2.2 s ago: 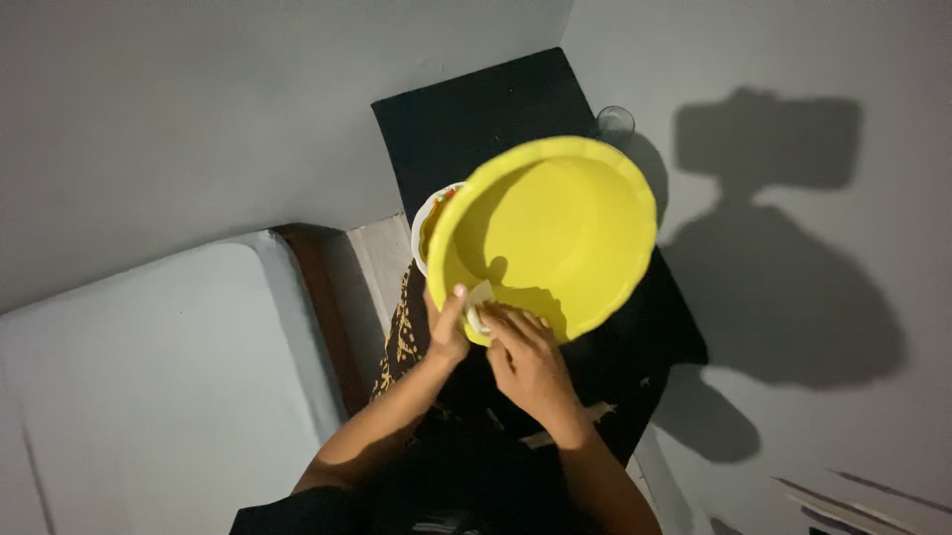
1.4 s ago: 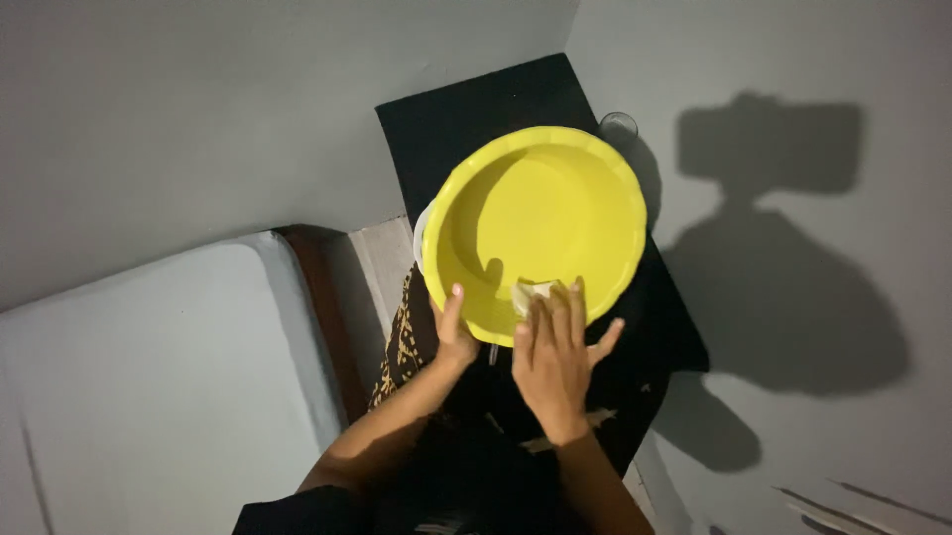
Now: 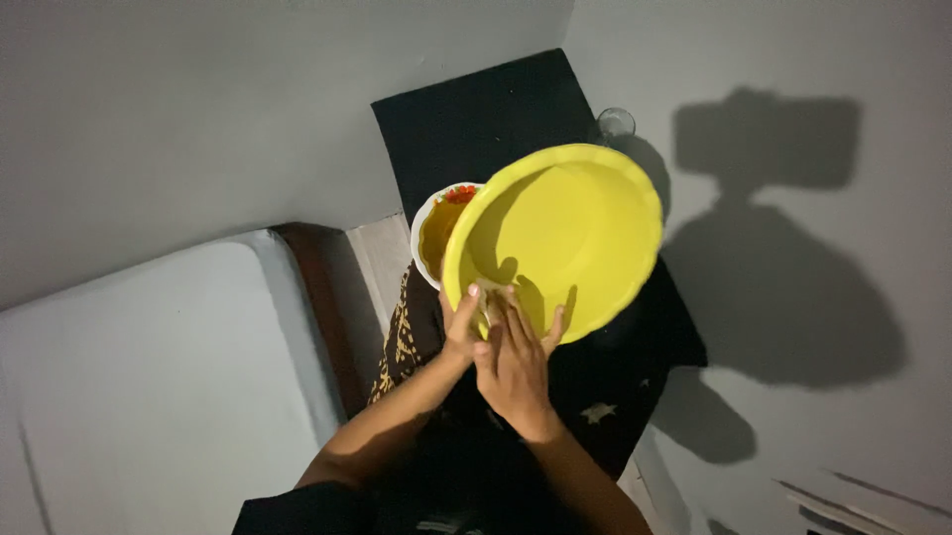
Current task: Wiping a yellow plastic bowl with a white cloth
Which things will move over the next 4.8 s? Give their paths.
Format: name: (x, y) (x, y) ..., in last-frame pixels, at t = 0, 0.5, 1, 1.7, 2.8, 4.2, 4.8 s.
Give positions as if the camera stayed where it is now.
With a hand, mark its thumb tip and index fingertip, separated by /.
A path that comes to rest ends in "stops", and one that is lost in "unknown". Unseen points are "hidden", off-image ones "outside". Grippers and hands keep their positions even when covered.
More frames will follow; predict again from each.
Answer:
yellow plastic bowl: (553, 247) (566, 251) (572, 250) (557, 236) (546, 229) (550, 240) (533, 217)
white cloth: (491, 302) (502, 307) (506, 310) (524, 304) (507, 302) (493, 303) (531, 288)
left hand: (476, 293)/(473, 267) (480, 294)/(481, 261) (486, 293)/(489, 251) (467, 289)/(468, 271) (463, 286)/(462, 260) (481, 309)/(477, 286) (452, 275)/(454, 250)
right hand: (488, 333)/(492, 296) (499, 345)/(503, 305) (505, 351)/(509, 307) (536, 326)/(530, 301) (507, 336)/(509, 297) (486, 342)/(496, 295) (523, 320)/(530, 289)

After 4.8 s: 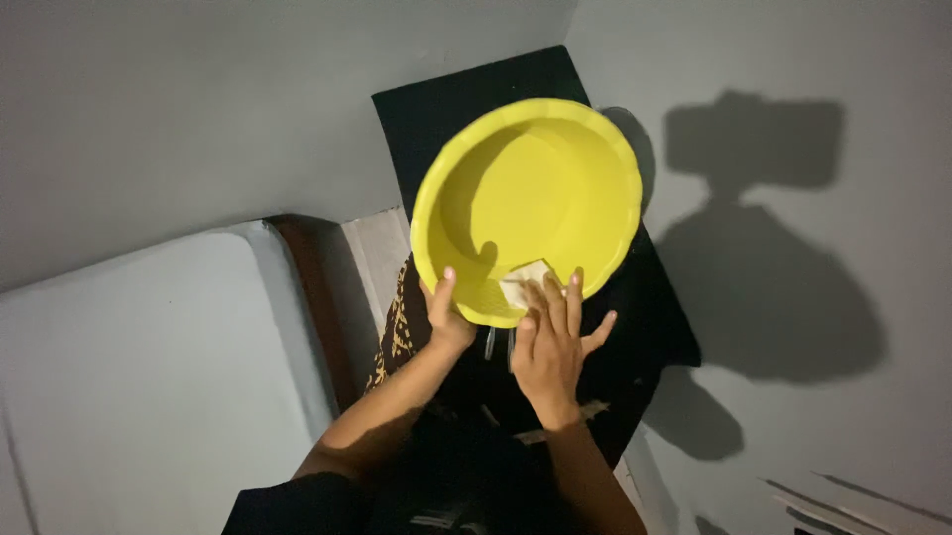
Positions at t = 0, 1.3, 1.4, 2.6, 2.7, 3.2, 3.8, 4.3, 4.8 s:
yellow plastic bowl: (527, 213) (531, 237) (536, 247) (550, 254) (541, 252) (519, 273) (569, 275) (587, 262) (602, 262)
white cloth: (525, 284) (581, 287) (579, 298) (579, 301) (592, 315) (600, 347) (546, 346) (579, 379) (549, 374)
left hand: (445, 271)/(447, 246) (448, 287)/(449, 264) (451, 293)/(450, 267) (585, 361)/(596, 322) (580, 347)/(603, 318) (592, 376)/(611, 321) (536, 336)/(561, 323) (564, 381)/(577, 372) (561, 386)/(574, 385)
right hand: (518, 316)/(524, 284) (591, 305)/(597, 276) (599, 314)/(605, 280) (617, 323)/(585, 306) (603, 332)/(576, 309) (610, 356)/(586, 319) (536, 375)/(622, 332) (552, 372)/(625, 352) (549, 348)/(635, 348)

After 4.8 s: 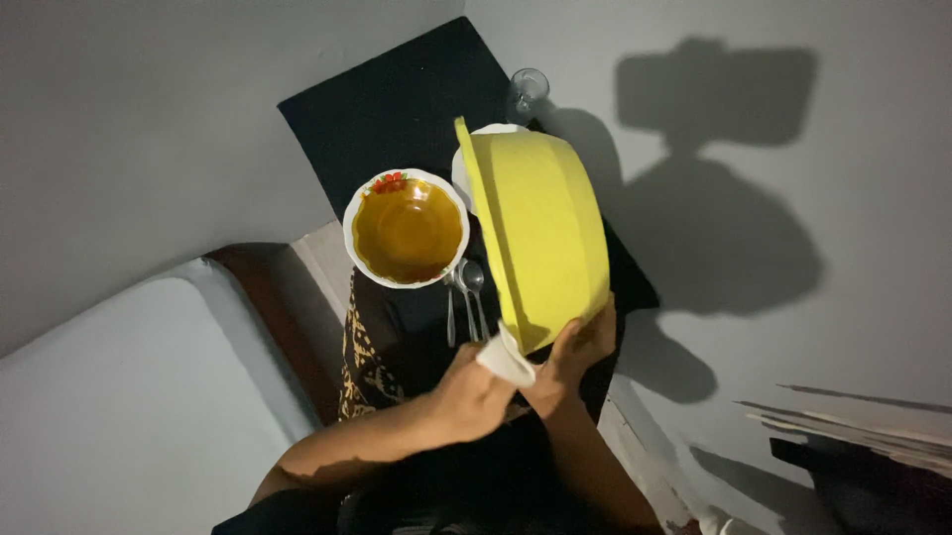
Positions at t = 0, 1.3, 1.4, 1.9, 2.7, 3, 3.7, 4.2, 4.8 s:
yellow plastic bowl: (535, 238) (540, 253) (555, 254) (554, 266) (557, 255) (543, 254) (494, 222) (526, 250) (489, 225)
white cloth: (506, 358) (551, 309) (560, 316) (529, 337) (510, 321) (488, 299) (466, 276) (461, 286) (453, 300)
left hand: (519, 368)/(533, 364) (541, 323)/(547, 330) (553, 323)/(563, 311) (507, 352)/(531, 342) (516, 369)/(505, 322) (473, 308)/(453, 260) (421, 276)/(432, 260) (441, 315)/(419, 235) (412, 307)/(384, 231)
right hand: (501, 332)/(576, 319) (516, 318)/(566, 296) (518, 324)/(556, 310) (602, 335)/(609, 300) (600, 323)/(608, 293) (601, 311)/(597, 285) (581, 298)/(623, 275) (451, 328)/(440, 289) (456, 315)/(452, 287)

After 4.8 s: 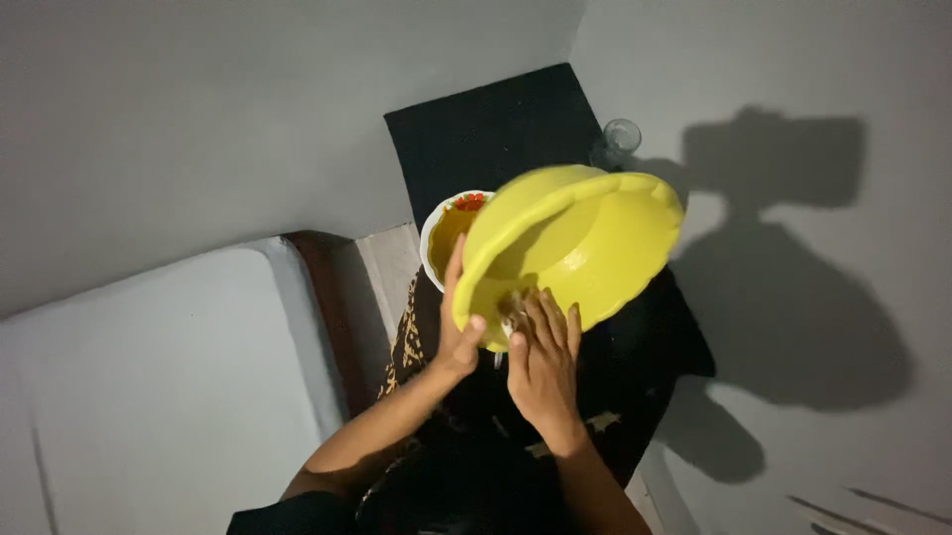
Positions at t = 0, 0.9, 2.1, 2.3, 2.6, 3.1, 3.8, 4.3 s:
yellow plastic bowl: (565, 253) (585, 259) (544, 236) (573, 256) (557, 253) (606, 307) (570, 313) (550, 309)
white cloth: (513, 318) hidden (544, 308) (501, 336) (511, 337) (555, 300) (649, 286) (633, 273)
left hand: (480, 318)/(460, 240) (504, 324)/(477, 243) (460, 304)/(459, 272) (478, 303)/(487, 286) (458, 297)/(490, 294) (529, 342)/(509, 277) (530, 375)/(497, 288) (475, 327)/(470, 285)
right hand: (515, 333)/(513, 305) (518, 334)/(518, 300) (535, 330)/(540, 294) (507, 342)/(507, 307) (508, 357)/(508, 315) (550, 314)/(573, 271) (661, 294)/(648, 281) (632, 294)/(643, 262)

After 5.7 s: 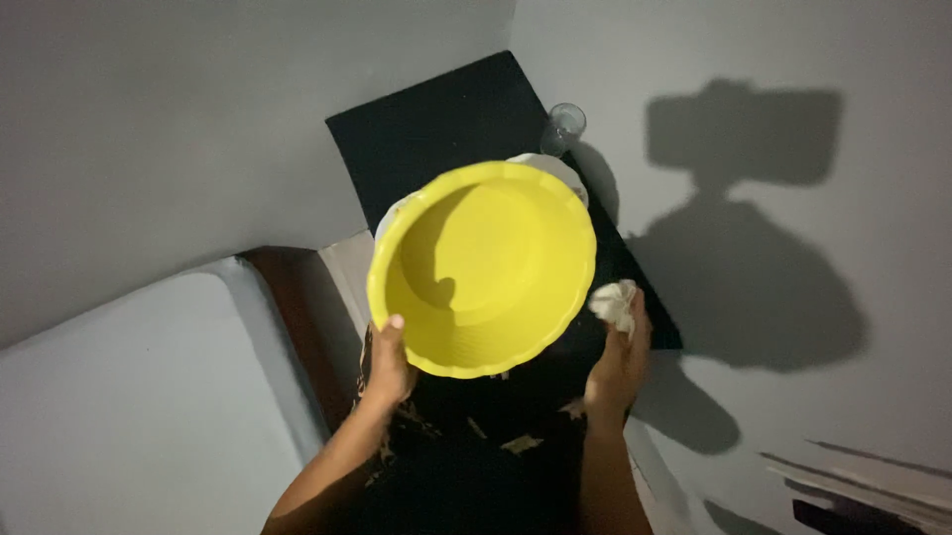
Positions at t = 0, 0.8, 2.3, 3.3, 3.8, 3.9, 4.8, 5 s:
yellow plastic bowl: (482, 269) (481, 257) (514, 273) (533, 300) (518, 290) (522, 296) (520, 305) (548, 324)
white cloth: (614, 305) (502, 329) (471, 326) (543, 281) (520, 298) (520, 300) (530, 288) hidden
left hand: (397, 320)/(407, 296) (404, 320)/(400, 279) (435, 341)/(417, 266) (446, 357)/(437, 272) (424, 350)/(420, 270) (433, 353)/(425, 273) (445, 360)/(427, 277) (471, 370)/(459, 289)
right hand: (612, 345)/(628, 291) (498, 363)/(494, 324) (470, 350)/(464, 318) (543, 287)/(543, 273) (522, 312)/(537, 282) (522, 314)/(534, 288) (522, 300)/(537, 269) (499, 309)/(511, 279)

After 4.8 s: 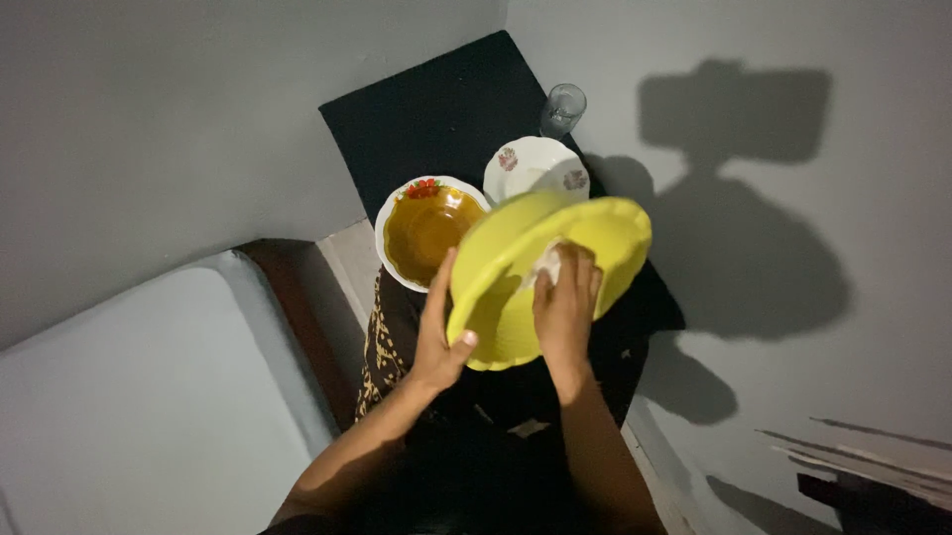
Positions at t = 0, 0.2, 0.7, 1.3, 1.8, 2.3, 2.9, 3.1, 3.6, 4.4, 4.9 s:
yellow plastic bowl: (543, 278) (571, 296) (567, 289) (551, 272) (547, 274) (535, 270) (512, 249) (545, 274) (496, 243) (472, 211) (491, 213)
white cloth: (546, 265) hidden hidden hidden hidden hidden (516, 237) (500, 250) (457, 284) (457, 293) hidden
left hand: (472, 333)/(446, 254) (498, 343)/(478, 265) (504, 349)/(476, 266) (489, 337)/(456, 249) (489, 338)/(457, 252) (481, 345)/(442, 259) (447, 328)/(409, 244) (470, 342)/(440, 256) (414, 312)/(391, 236) (376, 291)/(414, 263) (384, 295)/(409, 238)
right hand: (537, 277)/(552, 245) (516, 285)/(528, 255) (533, 279)/(553, 252) (495, 282)/(514, 243) (513, 277)/(528, 239) (530, 261)/(543, 231) (494, 272)/(517, 229) (498, 261)/(516, 226) (461, 321)/(454, 295) (447, 335)/(453, 292) (517, 322)/(522, 296)

